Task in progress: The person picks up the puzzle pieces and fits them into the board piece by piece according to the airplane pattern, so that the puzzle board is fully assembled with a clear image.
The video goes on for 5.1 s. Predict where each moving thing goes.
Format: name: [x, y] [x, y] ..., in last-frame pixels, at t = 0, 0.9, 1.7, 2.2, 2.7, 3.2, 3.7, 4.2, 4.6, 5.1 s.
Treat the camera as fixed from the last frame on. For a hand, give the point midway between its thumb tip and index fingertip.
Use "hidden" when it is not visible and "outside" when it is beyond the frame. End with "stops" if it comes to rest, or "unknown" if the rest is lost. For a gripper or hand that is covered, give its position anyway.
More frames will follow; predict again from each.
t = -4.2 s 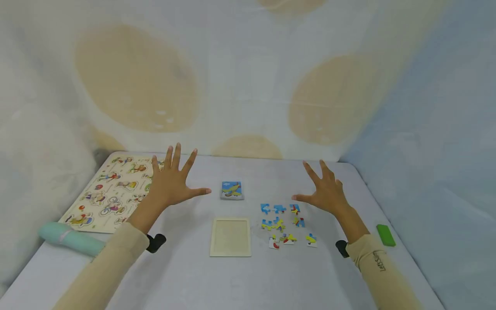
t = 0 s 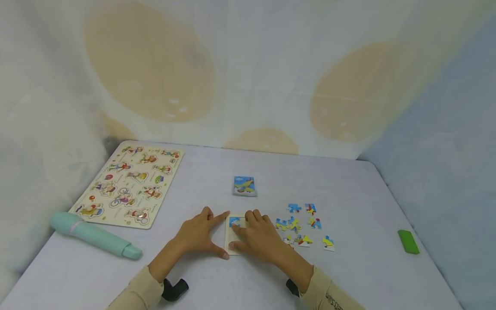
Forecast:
blue sky edge puzzle piece: [295, 208] [293, 208] [286, 206] [257, 216] [246, 221] stops
right hand: [232, 236] [294, 209] [285, 209] [258, 219] [247, 223] [243, 232] [240, 231] [260, 219] [299, 209] [312, 208]

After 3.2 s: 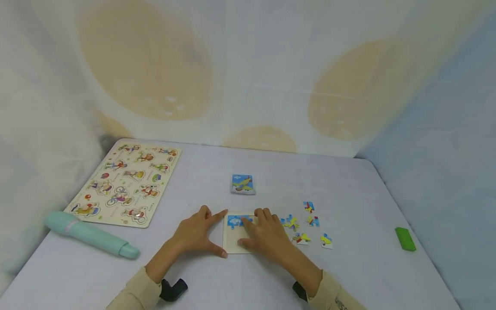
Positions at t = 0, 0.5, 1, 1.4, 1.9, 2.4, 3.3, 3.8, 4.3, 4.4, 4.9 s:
red airplane tail corner puzzle piece: [309, 207] [309, 207] [309, 207] [309, 206] [309, 206] [309, 206] [300, 205] [275, 213] [262, 217] [258, 218] [254, 221]
right hand: [241, 230] [239, 230] [258, 217] [297, 208] [310, 207] [310, 206] [300, 207] [275, 215] [262, 219] [260, 220] [255, 222]

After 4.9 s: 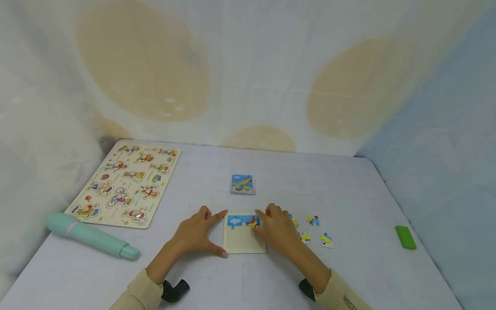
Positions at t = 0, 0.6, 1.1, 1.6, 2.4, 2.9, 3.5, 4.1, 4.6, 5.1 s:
blue and yellow airplane nose puzzle piece: [280, 221] [280, 221] [280, 221] [280, 222] [280, 221] [277, 220] [247, 228] [234, 230] stops
right hand: [255, 222] [253, 234] [281, 223] [281, 223] [282, 225] [278, 223] [249, 232] [237, 231] [235, 241] [230, 244]

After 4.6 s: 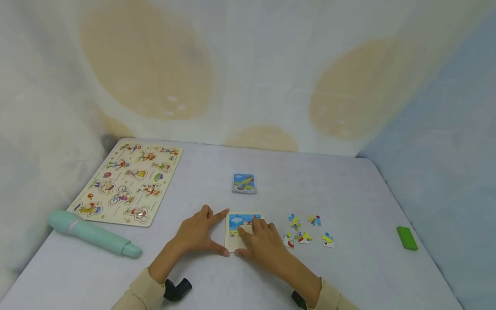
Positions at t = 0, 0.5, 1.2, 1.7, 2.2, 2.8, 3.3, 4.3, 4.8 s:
yellow fuselage center puzzle piece: [295, 221] [295, 221] [295, 221] [295, 220] [295, 220] [295, 221] [287, 220] [248, 229] [246, 230]
right hand: [237, 240] [232, 243] [257, 227] [295, 222] [296, 222] [297, 223] [289, 222] [249, 230] [246, 234]

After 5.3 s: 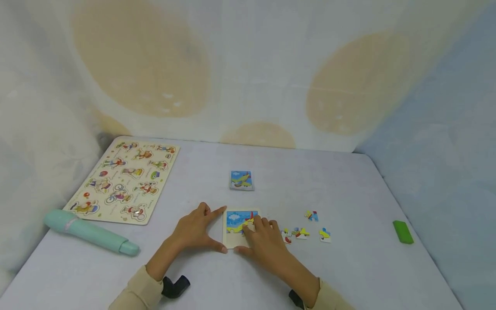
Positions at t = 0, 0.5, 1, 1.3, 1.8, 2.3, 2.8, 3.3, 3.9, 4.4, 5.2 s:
blue, red and yellow edge puzzle piece: [312, 215] [312, 215] [312, 216] [312, 217] [314, 215] [314, 215] [298, 218] [269, 223] [254, 226] stops
right hand: [240, 238] [251, 230] [290, 221] [308, 218] [316, 217] [315, 218] [298, 218] [270, 226] [256, 228] [252, 237] [258, 231]

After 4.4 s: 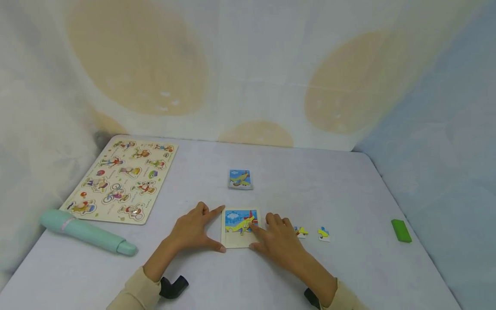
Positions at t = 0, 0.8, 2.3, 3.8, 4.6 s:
white corner puzzle piece with red spot: hidden hidden [285, 235] [240, 237] [233, 237]
right hand: [250, 237] [257, 231] [286, 238] [241, 238] [234, 252]

